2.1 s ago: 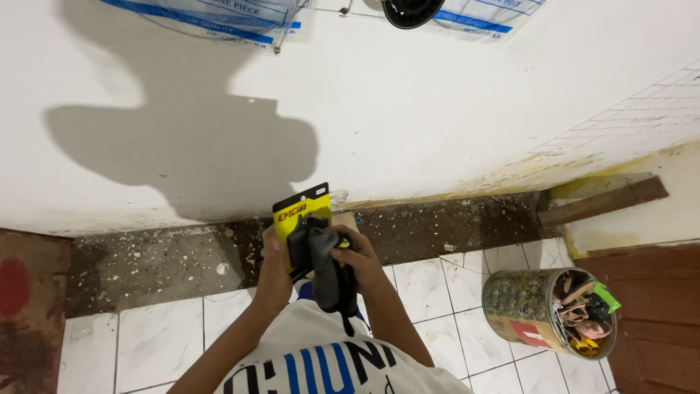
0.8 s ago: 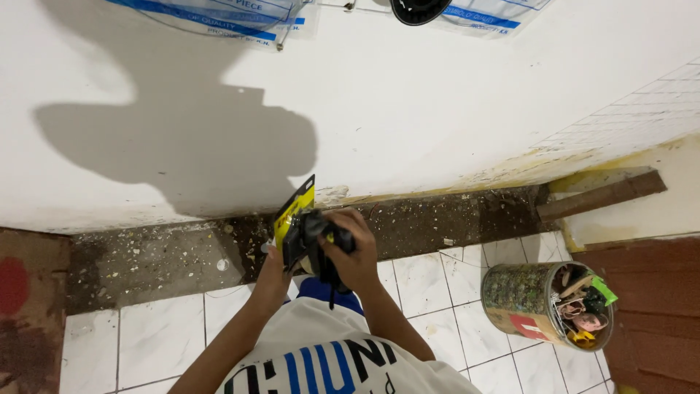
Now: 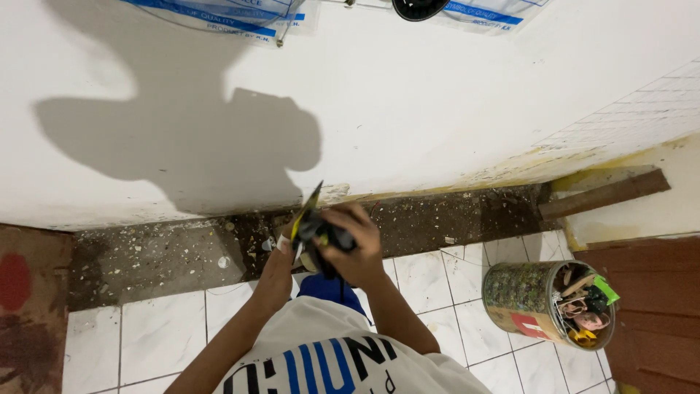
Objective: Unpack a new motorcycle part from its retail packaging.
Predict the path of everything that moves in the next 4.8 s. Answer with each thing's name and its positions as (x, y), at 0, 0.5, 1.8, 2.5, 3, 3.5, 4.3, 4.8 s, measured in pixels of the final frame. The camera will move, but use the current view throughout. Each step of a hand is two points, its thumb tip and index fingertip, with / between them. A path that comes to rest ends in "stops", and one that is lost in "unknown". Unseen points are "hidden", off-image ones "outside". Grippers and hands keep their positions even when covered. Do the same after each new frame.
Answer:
yellow and black blister pack of brake pads: (304, 222) (297, 217) (306, 216) (277, 210) (286, 210) stops
dark gray cloth: (325, 241) (319, 254) (330, 265) (329, 237) (324, 233) (324, 236) (327, 239) (317, 255)
left hand: (284, 239)/(303, 214) (279, 225)/(285, 223) (268, 226)/(289, 211) (256, 216)/(273, 216) (281, 225)/(290, 216) (282, 237)/(295, 219) (279, 230)/(286, 221) (275, 233)/(278, 226)
right hand: (312, 238)/(320, 216) (307, 252)/(313, 228) (321, 248)/(322, 229) (332, 220)/(336, 210) (311, 232)/(315, 211) (313, 238)/(319, 213) (314, 239)/(322, 217) (304, 255)/(310, 232)

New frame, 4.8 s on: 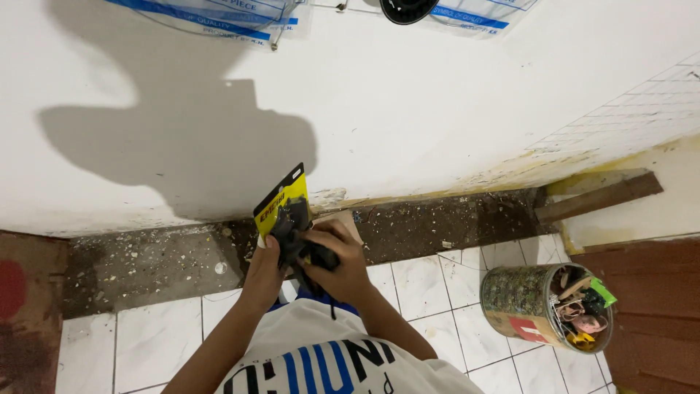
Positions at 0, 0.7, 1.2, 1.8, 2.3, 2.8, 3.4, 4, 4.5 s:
yellow and black blister pack of brake pads: (284, 214) (284, 216) (281, 212) (285, 216) (285, 215) (288, 213) (296, 217) (292, 217) (300, 219)
dark gray cloth: (313, 256) (324, 243) (317, 251) (326, 245) (323, 249) (321, 253) (324, 262) (317, 247) (327, 246)
left hand: (272, 236)/(275, 229) (271, 237)/(288, 223) (274, 239)/(283, 227) (272, 229)/(276, 229) (280, 236)/(275, 235) (280, 240)/(285, 228) (273, 238)/(290, 222) (281, 244)/(295, 221) (285, 246)/(302, 225)
right hand: (300, 256)/(306, 234) (311, 241)/(316, 219) (306, 251)/(309, 228) (309, 241)/(315, 221) (309, 245)/(315, 226) (305, 246)/(311, 226) (325, 243)/(321, 224) (311, 237)/(315, 221) (324, 226)/(329, 211)

